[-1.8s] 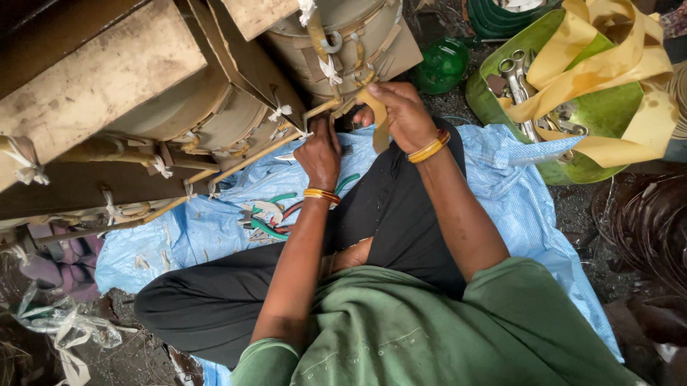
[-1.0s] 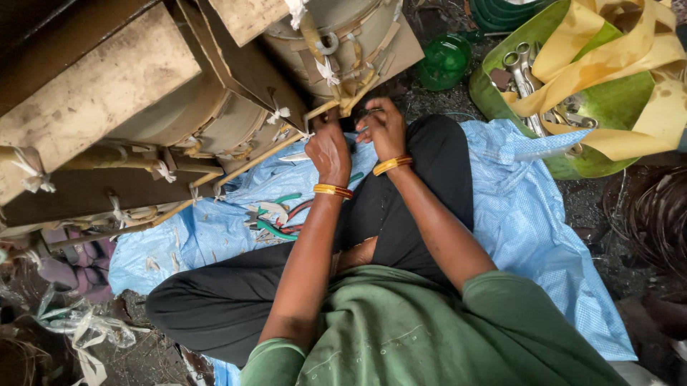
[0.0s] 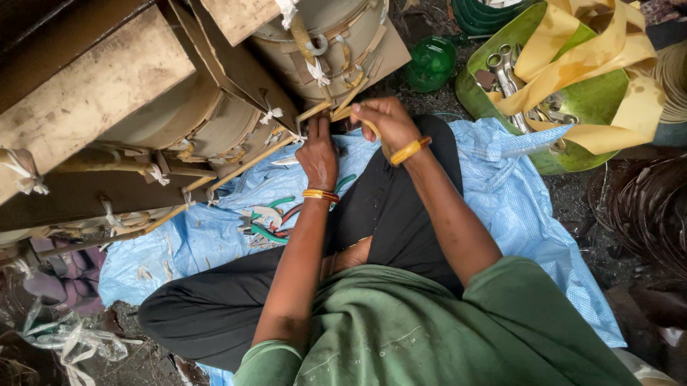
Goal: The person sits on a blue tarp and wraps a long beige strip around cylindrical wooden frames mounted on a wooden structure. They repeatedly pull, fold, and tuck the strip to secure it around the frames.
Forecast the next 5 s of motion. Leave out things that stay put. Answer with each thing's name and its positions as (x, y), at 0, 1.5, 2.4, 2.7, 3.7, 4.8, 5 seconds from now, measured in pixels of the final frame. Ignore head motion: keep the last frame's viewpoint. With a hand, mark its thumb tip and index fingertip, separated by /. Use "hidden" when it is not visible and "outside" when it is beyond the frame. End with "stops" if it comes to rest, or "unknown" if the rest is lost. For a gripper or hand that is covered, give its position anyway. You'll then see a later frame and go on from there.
short beige paper strip: (352, 114) (343, 124) (360, 109) (356, 99) (349, 109) (344, 104) (342, 109)
left hand: (326, 135)/(324, 112) (329, 119)/(327, 112) (333, 115)/(326, 120) (333, 119)/(330, 106) (335, 120)/(334, 106) (339, 116)/(334, 113) (339, 111)/(331, 106)
right hand: (354, 107)/(355, 123) (341, 137)/(349, 133) (360, 124)/(344, 109) (345, 105)/(346, 109) (357, 106)/(356, 118) (359, 111)/(356, 96) (343, 119)/(337, 99)

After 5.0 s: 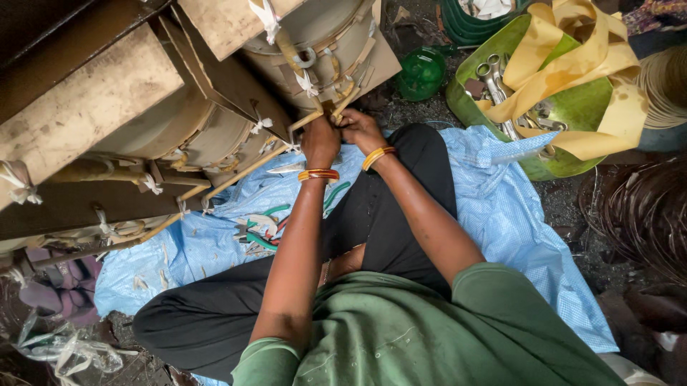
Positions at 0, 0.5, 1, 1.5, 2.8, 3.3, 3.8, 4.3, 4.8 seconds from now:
left hand: (334, 120)/(326, 116) (332, 117)/(327, 112) (338, 119)/(337, 114) (333, 122)/(326, 121) (339, 124)/(344, 128) (337, 124)/(330, 124) (326, 114)/(329, 118) stops
right hand: (337, 127)/(331, 108) (353, 124)/(357, 132) (339, 106)/(338, 111) (345, 121)/(341, 111) (361, 121)/(331, 109) (336, 114)/(337, 121) (342, 115)/(340, 103) (407, 88)/(430, 52) (408, 89)/(414, 65)

